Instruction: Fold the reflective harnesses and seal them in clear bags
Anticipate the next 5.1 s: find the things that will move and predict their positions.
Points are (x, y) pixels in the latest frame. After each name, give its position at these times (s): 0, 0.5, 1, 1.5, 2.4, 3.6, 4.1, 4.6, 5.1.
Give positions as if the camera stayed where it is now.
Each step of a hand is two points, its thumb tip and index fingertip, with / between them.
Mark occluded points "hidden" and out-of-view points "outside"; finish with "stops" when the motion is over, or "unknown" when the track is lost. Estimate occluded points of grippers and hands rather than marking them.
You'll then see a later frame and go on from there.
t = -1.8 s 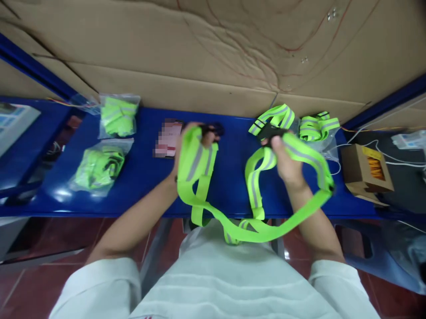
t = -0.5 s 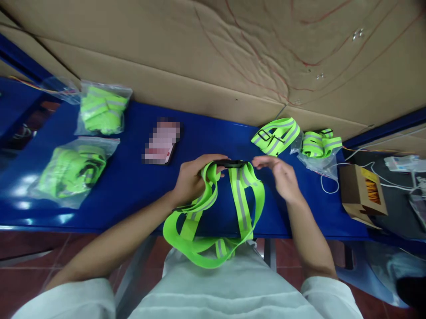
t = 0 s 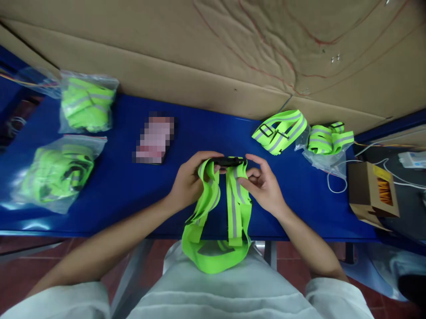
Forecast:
neon green reflective harness: (220, 208) (219, 207) (224, 208) (227, 204) (229, 202) (224, 196) (221, 196) (226, 194) (228, 192)
left hand: (220, 168)/(221, 157) (213, 175)/(223, 160) (227, 180)/(231, 171) (224, 174)/(224, 163) (232, 186)/(234, 170) (227, 168)/(223, 171) (227, 166)/(223, 176) (223, 161)/(222, 162) (222, 163)/(222, 152)
right hand: (239, 179)/(246, 158) (235, 196)/(231, 193) (252, 192)/(241, 173) (245, 186)/(233, 167) (237, 181)/(238, 161) (233, 187)/(228, 178) (230, 186)/(247, 153) (248, 176)/(244, 160) (240, 179)/(238, 167)

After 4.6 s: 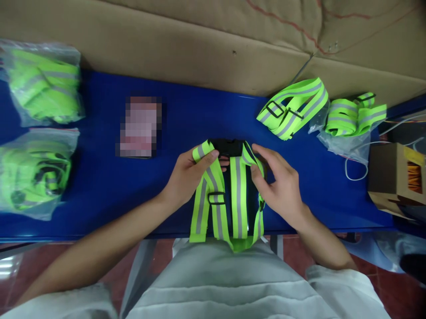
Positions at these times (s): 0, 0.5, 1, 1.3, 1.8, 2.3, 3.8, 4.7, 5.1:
neon green reflective harness: (228, 191) (231, 189) (221, 188) (221, 188) (227, 191) (223, 189) (220, 186) (221, 190) (225, 192)
left hand: (222, 151)/(222, 152) (222, 154)/(222, 140) (222, 155)/(224, 161) (219, 150)/(221, 158) (219, 160)/(218, 168) (217, 154)/(218, 157) (212, 145)/(214, 144) (211, 142)/(214, 142) (221, 147)/(224, 158)
right hand: (254, 169)/(249, 149) (245, 174)/(241, 158) (241, 187)/(231, 175) (248, 166)/(232, 170) (254, 162)/(253, 166) (242, 169)/(240, 176) (241, 179)/(247, 152) (236, 178)/(243, 161) (231, 185)/(231, 173)

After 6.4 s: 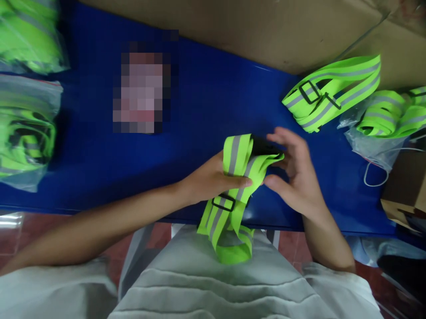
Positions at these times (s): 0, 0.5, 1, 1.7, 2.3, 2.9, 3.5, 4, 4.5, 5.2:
neon green reflective harness: (237, 191) (236, 198) (250, 190) (262, 191) (260, 191) (233, 162) (225, 163) (226, 169) (207, 141) (229, 192)
left hand: (260, 183)/(262, 161) (256, 208)/(261, 182) (261, 206)/(262, 192) (265, 219)/(259, 215) (264, 230)/(265, 217) (248, 154)/(257, 145) (242, 149)/(252, 141) (239, 142)/(246, 128) (215, 111)/(224, 91) (253, 198)/(258, 199)
right hand: (261, 177)/(275, 134) (254, 180)/(257, 179) (261, 172)/(263, 165) (276, 176)/(277, 158) (271, 152)/(266, 151) (254, 175)/(257, 160) (241, 178)/(253, 179) (237, 188)/(244, 181) (239, 195)/(237, 179) (259, 195)/(270, 143)

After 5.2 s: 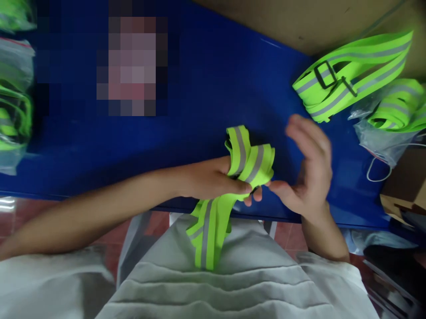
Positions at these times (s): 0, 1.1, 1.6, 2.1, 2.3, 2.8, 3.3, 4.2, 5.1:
neon green reflective harness: (233, 182) (250, 182) (255, 184) (256, 184) (254, 186) (263, 186) (250, 189) (259, 187) (264, 178)
left hand: (259, 188)/(264, 190) (251, 203)/(250, 214) (251, 226)/(258, 210) (274, 193)/(264, 189) (277, 207)/(270, 193) (274, 219)/(269, 214) (263, 205)/(259, 205) (261, 237)/(268, 214) (268, 217)/(265, 219)
right hand: (265, 186)/(283, 129) (274, 149)/(265, 143) unknown

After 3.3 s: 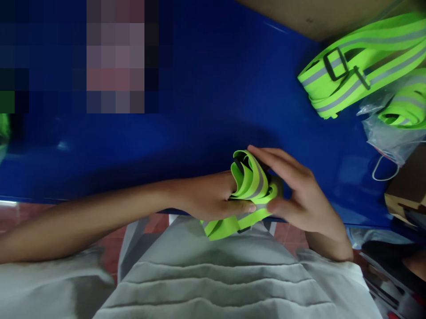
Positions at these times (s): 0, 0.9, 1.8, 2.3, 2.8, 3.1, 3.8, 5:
neon green reflective harness: (250, 193) (259, 191) (264, 181) (257, 189) (243, 189) (246, 185) (244, 195) (258, 196)
left hand: (263, 210)/(259, 209) (260, 247)/(268, 219) (268, 224)/(265, 224) (250, 223)/(241, 227) (253, 207)/(248, 214) (260, 219)/(259, 216) (254, 222)/(260, 230) (265, 232)/(252, 221)
right hand: (256, 204)/(245, 150) (263, 178)/(266, 181) (276, 164)/(273, 159) (271, 158)/(254, 157) (245, 212)/(241, 147) (246, 186)/(247, 150) (245, 207)/(241, 157) (258, 197)/(257, 157)

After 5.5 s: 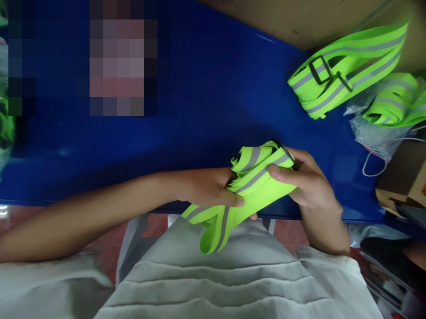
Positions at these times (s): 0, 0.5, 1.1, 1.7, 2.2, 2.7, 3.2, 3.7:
neon green reflective harness: (252, 184) (252, 181) (242, 179) (248, 183) (249, 182) (251, 179) (254, 174) (257, 175)
right hand: (265, 172)/(260, 163) (268, 160)/(246, 157) (233, 204)/(245, 137) (245, 182)/(242, 145) (255, 179)/(243, 155) (270, 163)/(252, 163) (278, 159)/(254, 159) (278, 154)/(257, 154)

